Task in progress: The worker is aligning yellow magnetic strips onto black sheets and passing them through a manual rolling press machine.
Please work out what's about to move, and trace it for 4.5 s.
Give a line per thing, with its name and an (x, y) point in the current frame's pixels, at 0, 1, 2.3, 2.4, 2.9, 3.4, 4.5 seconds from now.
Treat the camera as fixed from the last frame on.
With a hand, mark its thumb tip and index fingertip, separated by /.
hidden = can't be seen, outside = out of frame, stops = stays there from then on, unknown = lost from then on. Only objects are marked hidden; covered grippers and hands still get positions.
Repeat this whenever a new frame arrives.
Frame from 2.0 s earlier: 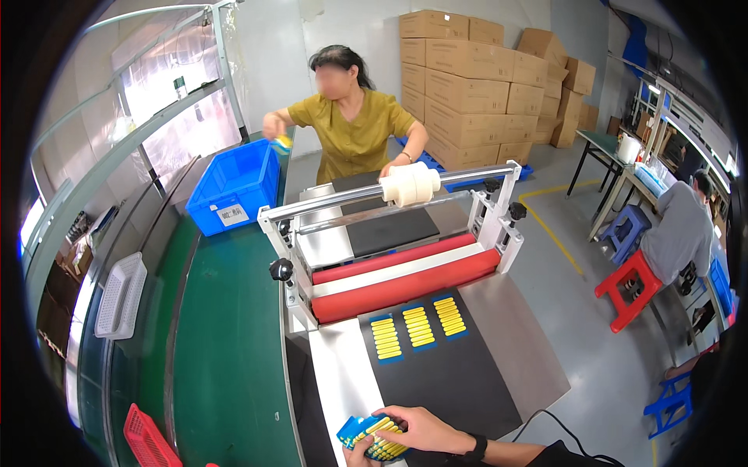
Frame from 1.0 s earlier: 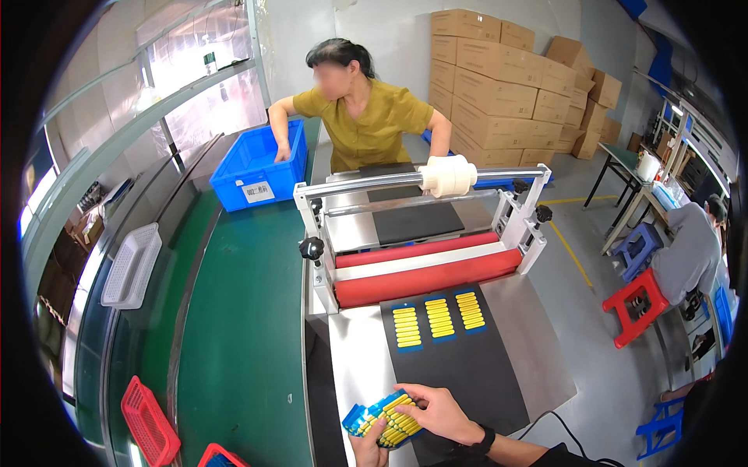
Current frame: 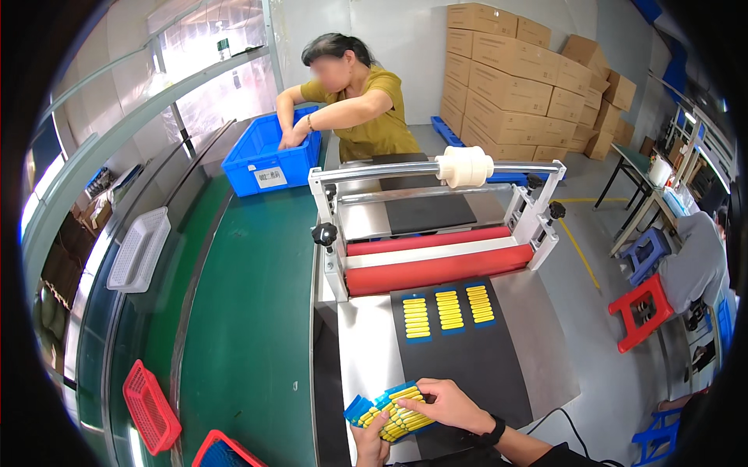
stack of blue cards with yellow strips: (387, 413) (383, 415) (379, 413) (379, 413) (382, 412) (383, 411) (413, 428)
blue card with yellow strips: hidden hidden (437, 363) (440, 361) (461, 365) (468, 359) (468, 359)
blue card with yellow strips: hidden hidden hidden hidden (466, 350) (492, 347) (494, 349)
left hand: (384, 413)/(371, 401) (377, 409)/(367, 400) (387, 401)/(386, 399) (387, 400)/(386, 399) (390, 400)/(387, 398) (390, 398)/(387, 396) (411, 423)/(412, 410)
right hand: (402, 404)/(409, 401) (423, 372)/(416, 369) (430, 364)/(436, 362) (434, 360)/(440, 360) (463, 350)/(468, 346) (488, 344)/(500, 334) (427, 427)/(427, 413)

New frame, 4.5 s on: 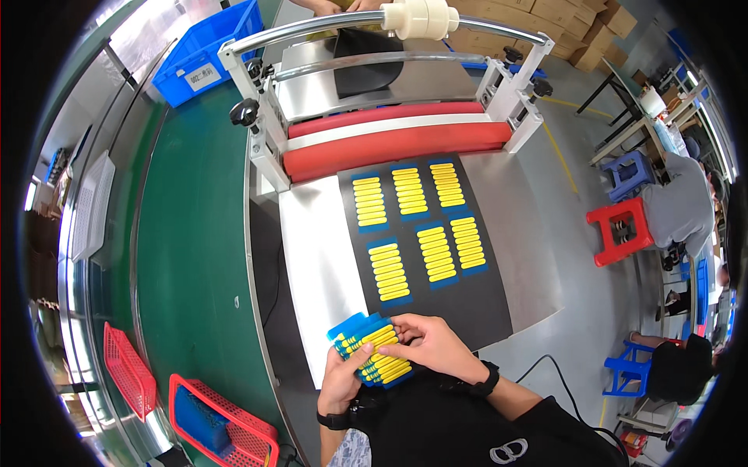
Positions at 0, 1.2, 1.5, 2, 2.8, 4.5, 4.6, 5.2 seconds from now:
stack of blue cards with yellow strips: (369, 349) (330, 346) (334, 345) (334, 346) (341, 339) (321, 368) stops
blue card with yellow strips: hidden hidden (436, 331) (443, 328) (500, 288) (435, 347) stops
blue card with yellow strips: hidden hidden (435, 312) (444, 310) (513, 277) (448, 341) (449, 341) (456, 338)
left hand: (365, 343)/(367, 325) (342, 334)/(338, 328) (348, 334)/(342, 326) (350, 337)/(346, 329) (360, 323)/(360, 321) (337, 354)/(343, 351) stops
right hand: (384, 349)/(385, 328) (409, 330)/(415, 318) (432, 318)/(442, 306) (443, 316)/(454, 303) (511, 276)/(502, 267) (443, 333)/(451, 321) (443, 333)/(451, 321) (449, 330)/(456, 321)

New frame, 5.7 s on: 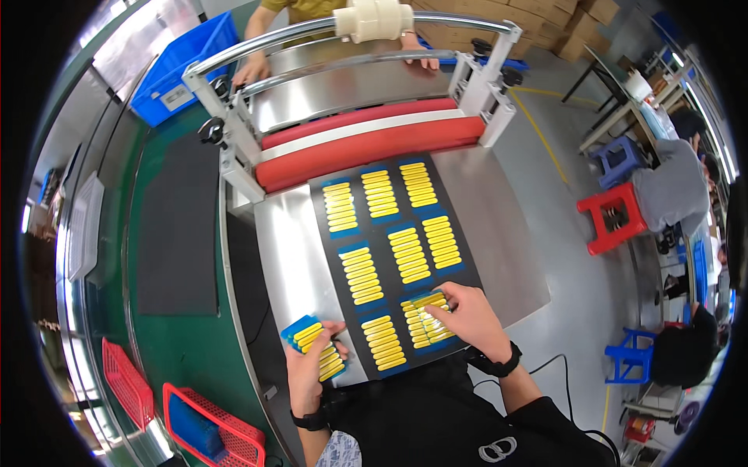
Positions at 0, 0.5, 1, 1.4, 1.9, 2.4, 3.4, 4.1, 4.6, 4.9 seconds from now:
stack of blue cards with yellow strips: (314, 346) (321, 340) (321, 344) (324, 343) (348, 321) (347, 323) (338, 307) (347, 318) (332, 323) (324, 326)
black sheet: (401, 257) (401, 257) (401, 257) (401, 257) (411, 254) (416, 252) (413, 196) (359, 127) stops
blue card with yellow strips: (360, 274) (360, 274) (360, 274) (360, 274) (371, 270) (372, 272) (365, 214) (325, 128) stops
blue card with yellow strips: (409, 255) (409, 255) (409, 255) (409, 255) (418, 252) (420, 252) (412, 199) (366, 117) stops
blue card with yellow strips: (442, 242) (442, 242) (442, 242) (442, 242) (451, 239) (453, 239) (444, 187) (394, 110) stops
blue card with yellow strips: (383, 342) (383, 342) (383, 342) (383, 342) (389, 338) (394, 337) (393, 279) (336, 187) stops
blue card with yellow strips: (422, 323) (437, 324) (437, 324) (437, 324) (442, 316) (452, 313) (449, 255) (382, 173) stops
blue card with yellow strips: (435, 315) (458, 311) (474, 304) (468, 303) (477, 292) (490, 288) (479, 239) (415, 163) stops
left hand: (327, 330)/(332, 325) (334, 324)/(337, 320) (333, 328)/(337, 323) (348, 331)/(343, 325) (367, 329)/(349, 325) (369, 327)/(357, 329) (361, 309)/(357, 304) (370, 319)/(367, 306) (358, 322)/(356, 312) (349, 324)/(348, 310)
right hand: (431, 307)/(438, 296) (446, 311)/(457, 303) (464, 300)/(476, 288) (476, 293)/(490, 279) (489, 282)/(494, 277) (494, 280)/(497, 279) (494, 258)/(494, 246) (473, 270)/(473, 251) (459, 277)/(467, 254) (455, 279)/(465, 254)

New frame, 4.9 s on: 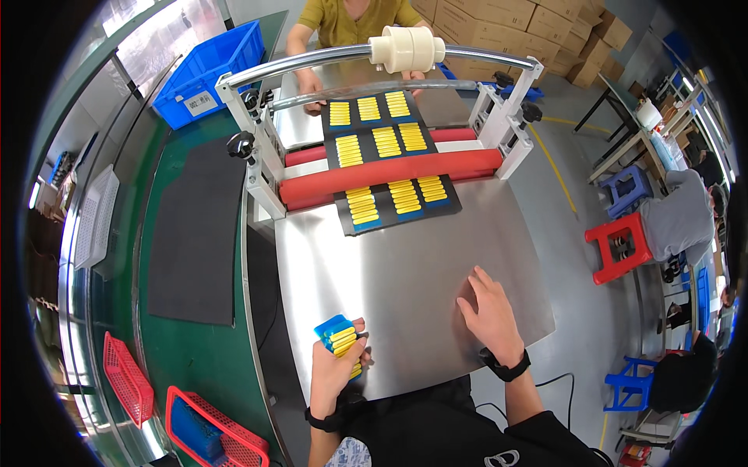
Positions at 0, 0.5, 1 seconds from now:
stack of blue cards with yellow strips: (339, 341) (339, 338) (303, 367)
left hand: (364, 340)/(363, 327) (363, 339)/(362, 327) (329, 364)/(330, 353)
right hand: (465, 301)/(474, 279) (465, 299)/(475, 276) (433, 325)/(438, 305)

